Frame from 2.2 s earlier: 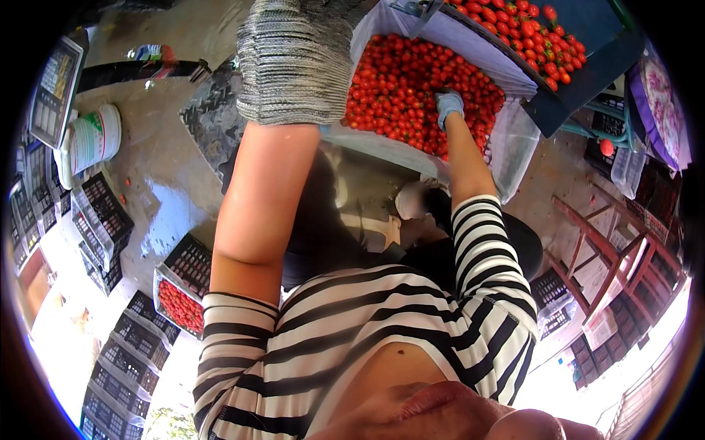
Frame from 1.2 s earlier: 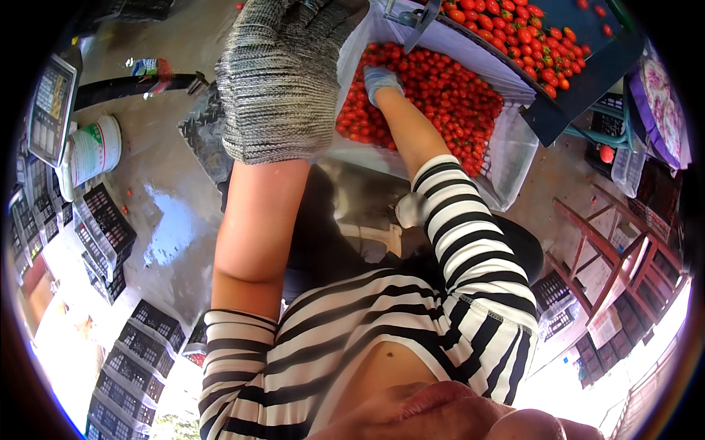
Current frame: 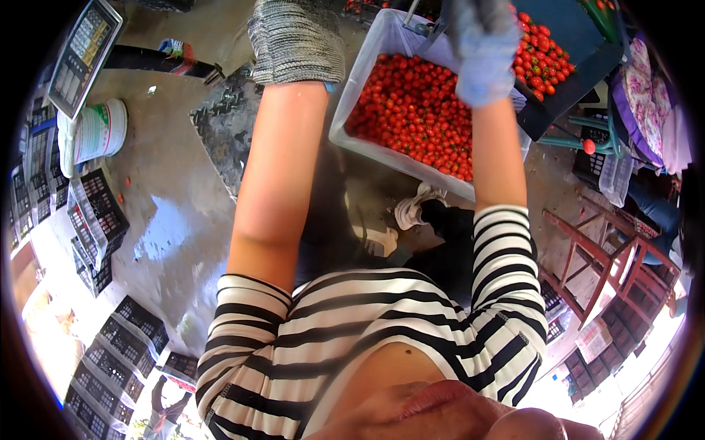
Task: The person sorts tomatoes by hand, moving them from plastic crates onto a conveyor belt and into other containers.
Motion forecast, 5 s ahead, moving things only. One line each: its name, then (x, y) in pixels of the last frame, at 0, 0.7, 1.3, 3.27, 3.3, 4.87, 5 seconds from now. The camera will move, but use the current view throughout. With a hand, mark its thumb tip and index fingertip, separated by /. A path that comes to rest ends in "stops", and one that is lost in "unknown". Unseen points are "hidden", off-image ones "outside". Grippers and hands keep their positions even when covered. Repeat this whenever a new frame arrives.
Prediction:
left hand: outside outside outside (448, 133)/(438, 120) (446, 137)/(438, 126) (408, 109)/(410, 94) (427, 108)/(429, 94)
right hand: (443, 7)/outside (355, 98)/(357, 94) (356, 111)/(358, 105) (294, 120)/(279, 91) (295, 127)/(280, 96) (302, 278)/(286, 280) (272, 313)/(250, 347)

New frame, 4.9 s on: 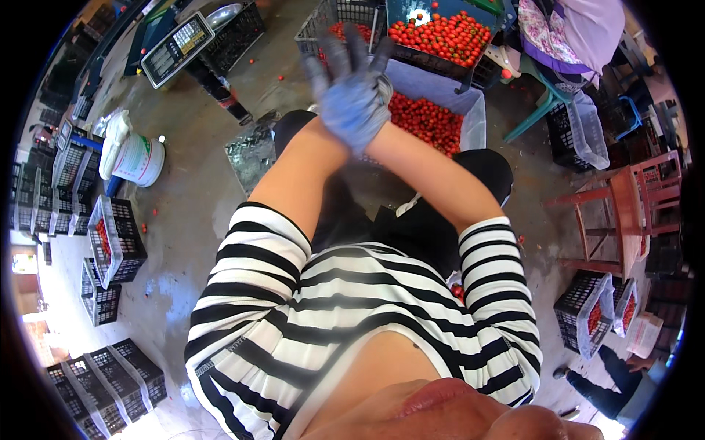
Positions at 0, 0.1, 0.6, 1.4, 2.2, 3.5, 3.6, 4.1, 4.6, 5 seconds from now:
dark hinged chute gate: (427, 60) (427, 60) (427, 60) (430, 67) (432, 73) (420, 80) (419, 79) (419, 84) stops
left hand: (380, 91)/(381, 86) (393, 92)/(394, 87) (403, 99)/(402, 95) (402, 57)/(402, 59) (399, 65)/(402, 69) (397, 77)/(398, 75) stops
right hand: (320, 78)/(314, 60) (301, 91)/(291, 69) (441, 63)/(444, 41) (453, 86)/(453, 73) (454, 95)/(449, 81) (437, 80)/(436, 71) (430, 80)/(430, 69) (424, 75)/(427, 61) (425, 87)/(433, 72) (446, 67)/(448, 62)

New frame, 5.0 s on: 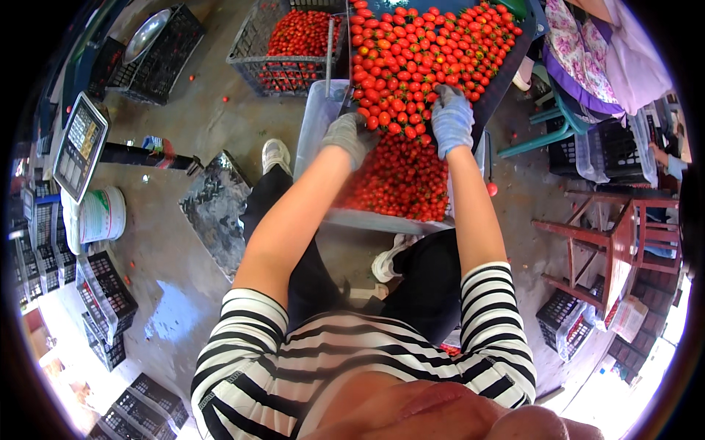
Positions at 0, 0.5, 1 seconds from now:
right hand: (434, 101)/(436, 91) (426, 90)/(433, 80) (389, 98)/(392, 94)

